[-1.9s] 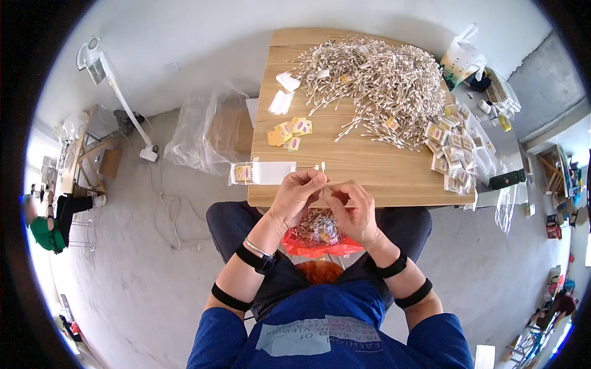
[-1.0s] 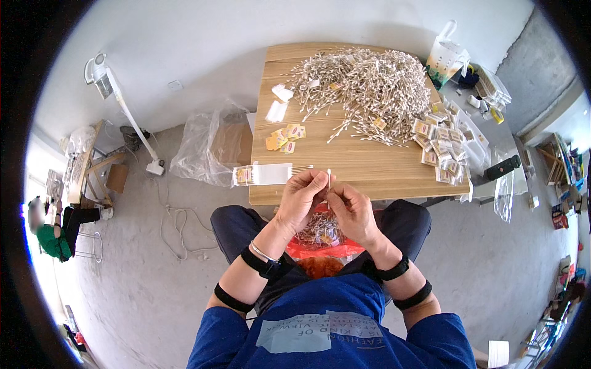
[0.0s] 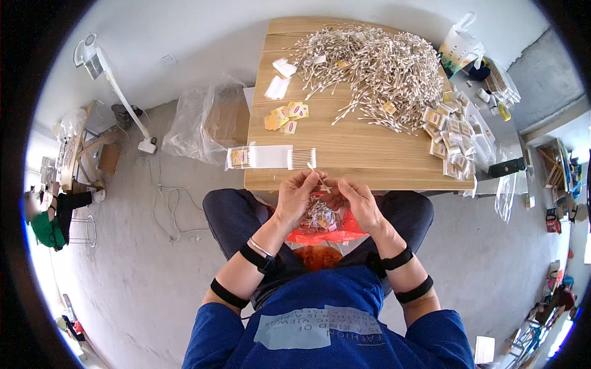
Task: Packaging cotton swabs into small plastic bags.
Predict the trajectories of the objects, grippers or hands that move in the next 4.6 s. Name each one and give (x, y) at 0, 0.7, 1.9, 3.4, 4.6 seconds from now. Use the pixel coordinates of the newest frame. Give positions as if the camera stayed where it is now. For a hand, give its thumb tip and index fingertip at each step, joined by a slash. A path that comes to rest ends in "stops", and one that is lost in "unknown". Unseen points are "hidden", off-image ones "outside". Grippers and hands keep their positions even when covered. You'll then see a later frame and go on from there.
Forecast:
single cotton swab: (320, 181) hidden (338, 173) hidden hidden
left hand: (316, 173)/(324, 175) (330, 183)/(333, 190) (333, 208)/(332, 200) (275, 151)/(282, 138) (274, 150)/(284, 136)
right hand: (339, 182)/(324, 182) (328, 174)/(326, 178) (335, 167)/(334, 171) (314, 150)/(321, 133) (291, 182)/(304, 153)

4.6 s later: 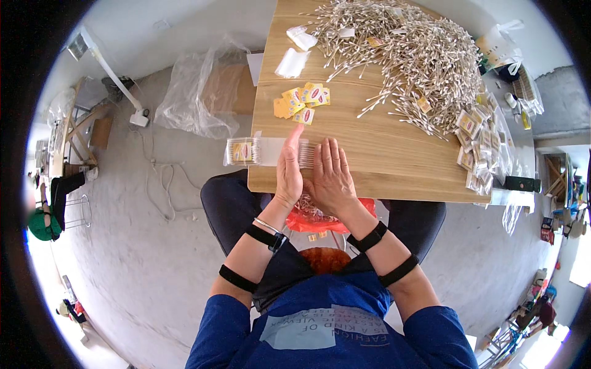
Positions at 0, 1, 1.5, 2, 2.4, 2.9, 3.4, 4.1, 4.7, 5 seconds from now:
row of aligned cotton swabs: (315, 155) (297, 154) (296, 153) (299, 151) (298, 153) (296, 152) (295, 152) (296, 149) stops
left hand: (286, 147)/(297, 125) (270, 144)/(282, 123) (284, 141)/(281, 124) (284, 142)/(284, 125) (277, 164)/(277, 152) (309, 188)/(297, 164) (307, 184)/(295, 159) (308, 179)/(294, 155) (309, 176)/(292, 150) (309, 172)/(292, 146)
right hand: (302, 179)/(320, 145) (292, 177)/(304, 144) (292, 177)/(303, 145) (295, 175)/(304, 144) stops

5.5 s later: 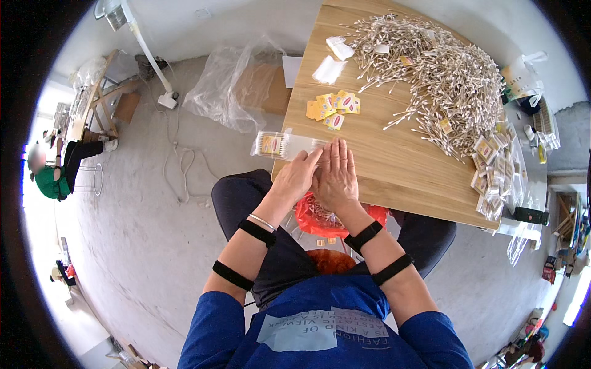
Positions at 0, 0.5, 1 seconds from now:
left hand: (316, 167)/(318, 148) (316, 162)/(316, 141) (309, 156)/(310, 142)

